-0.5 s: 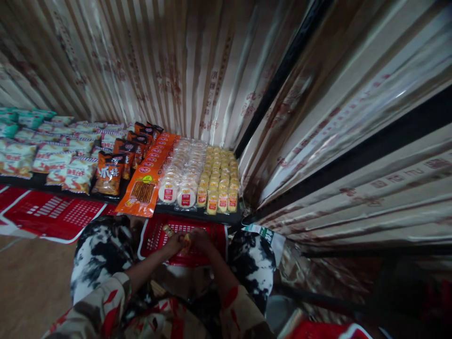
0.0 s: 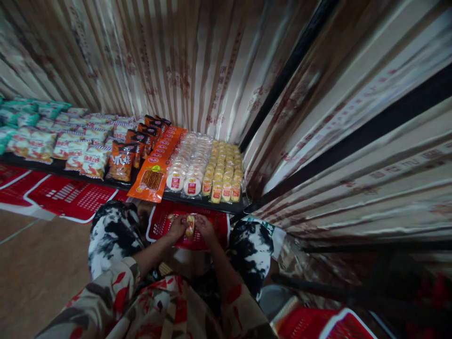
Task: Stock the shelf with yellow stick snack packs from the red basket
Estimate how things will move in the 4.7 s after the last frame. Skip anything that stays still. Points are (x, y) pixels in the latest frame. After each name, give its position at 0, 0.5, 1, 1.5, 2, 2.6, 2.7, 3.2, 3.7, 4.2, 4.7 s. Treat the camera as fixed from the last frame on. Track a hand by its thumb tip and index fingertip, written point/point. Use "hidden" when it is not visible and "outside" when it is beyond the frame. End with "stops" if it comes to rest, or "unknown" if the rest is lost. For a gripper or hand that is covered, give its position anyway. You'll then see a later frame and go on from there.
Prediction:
yellow stick snack pack: (190, 226) (190, 222) (197, 226) (194, 215) (199, 202) (203, 195) (204, 195) (220, 198) (229, 194) (235, 196) (237, 193)
left hand: (189, 224)/(189, 218) (190, 223)/(188, 217) (195, 235)/(193, 226) (195, 228)/(193, 223) (197, 215)/(196, 206) (207, 207)/(205, 194) (208, 207)/(206, 194) (216, 209)/(222, 200) (211, 208)/(221, 201) (206, 209)/(218, 203) (201, 208)/(212, 205)
right hand: (194, 218)/(194, 217) (195, 223)/(198, 222) (199, 223)/(200, 214) (198, 220)/(200, 207) (201, 212)/(201, 203) (209, 203)/(210, 196) (211, 203)/(212, 196) (221, 204)/(229, 196) (230, 198)/(242, 191) (231, 201)/(239, 193) (234, 195)/(242, 186)

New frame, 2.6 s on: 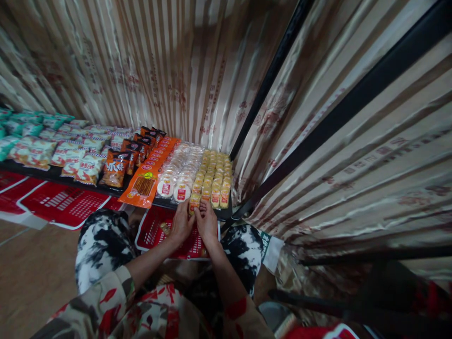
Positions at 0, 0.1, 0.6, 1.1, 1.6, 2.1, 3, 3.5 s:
yellow stick snack pack: (194, 202) (195, 202) (212, 206) (220, 200) (223, 202) (224, 199) stops
left hand: (194, 212)/(193, 199) (195, 212)/(194, 199) (203, 214)/(209, 205) (198, 213)/(208, 206) (194, 214)/(205, 208) (189, 213)/(199, 210) (197, 214)/(207, 211) (208, 216)/(218, 210)
right hand: (196, 208)/(198, 201) (198, 208)/(200, 202) (208, 210)/(217, 202) (217, 203)/(229, 196) (218, 206)/(226, 199) (221, 201)/(229, 192) (222, 201)/(232, 194) (223, 204)/(233, 197)

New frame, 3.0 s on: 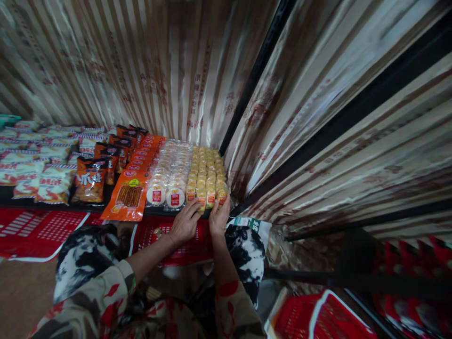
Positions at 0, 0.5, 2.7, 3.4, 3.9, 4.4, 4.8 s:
yellow stick snack pack: (160, 233) (160, 233) hidden hidden (176, 239) stops
left hand: (194, 219)/(205, 214) (207, 220)/(216, 212) unknown

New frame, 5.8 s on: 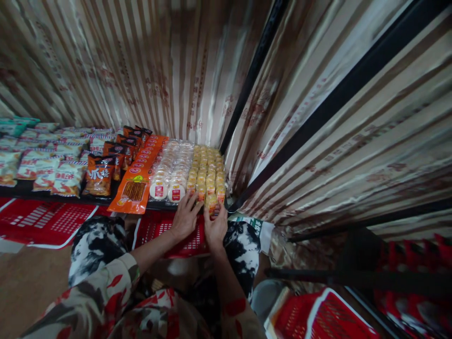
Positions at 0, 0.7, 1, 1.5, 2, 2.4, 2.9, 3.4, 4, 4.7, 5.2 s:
yellow stick snack pack: (212, 204) (213, 196) (212, 197) (211, 195) (209, 187) stops
left hand: (193, 214)/(203, 203) (192, 208)/(203, 202) (192, 207)/(203, 201) (200, 208)/(211, 200) stops
right hand: (209, 209)/(218, 201) (210, 200)/(216, 199) (209, 201)/(214, 198) (215, 205)/(215, 198) (217, 194)/(226, 188) (217, 193)/(226, 187) (219, 190)/(227, 185) (219, 188)/(226, 182) (219, 186)/(224, 179) (222, 181)/(224, 176) (220, 179)/(222, 174)

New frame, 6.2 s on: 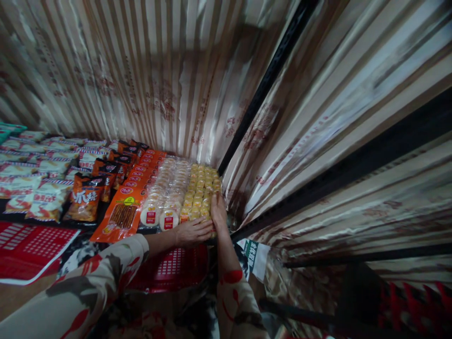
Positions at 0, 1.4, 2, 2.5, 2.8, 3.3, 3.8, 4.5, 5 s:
left hand: (202, 241)/(212, 235) (201, 193)/(202, 184) (200, 186)/(202, 178) (201, 183)/(201, 175) (201, 183)/(201, 175) (200, 177)/(202, 171) (203, 173)/(203, 169) (207, 197)/(208, 188) (205, 196)/(203, 186)
right hand: (216, 195)/(218, 190) (204, 183)/(209, 177) (205, 178)/(209, 173) (205, 175)/(209, 170) (205, 174)/(208, 170) (204, 171)/(208, 166) (206, 170)/(208, 166) (213, 190)/(216, 184) (213, 189)/(216, 182)

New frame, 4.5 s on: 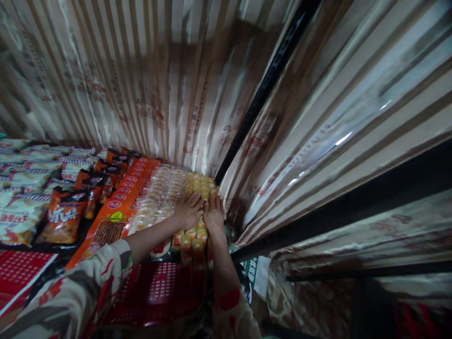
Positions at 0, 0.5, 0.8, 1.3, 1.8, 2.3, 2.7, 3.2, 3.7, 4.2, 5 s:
left hand: (203, 211)/(204, 200) (200, 209)/(199, 198) (200, 208)/(200, 198) (200, 205)/(199, 195) (200, 204)/(199, 194) (202, 221)/(203, 209) (199, 225)/(202, 211) (199, 220)/(200, 208) stops
right hand: (209, 203)/(212, 195) (209, 201)/(212, 193) (205, 203)/(208, 195) (205, 201)/(206, 193) (205, 199)/(208, 191) (208, 210)/(213, 203) (208, 213)/(212, 204) (207, 210)/(212, 202) stops

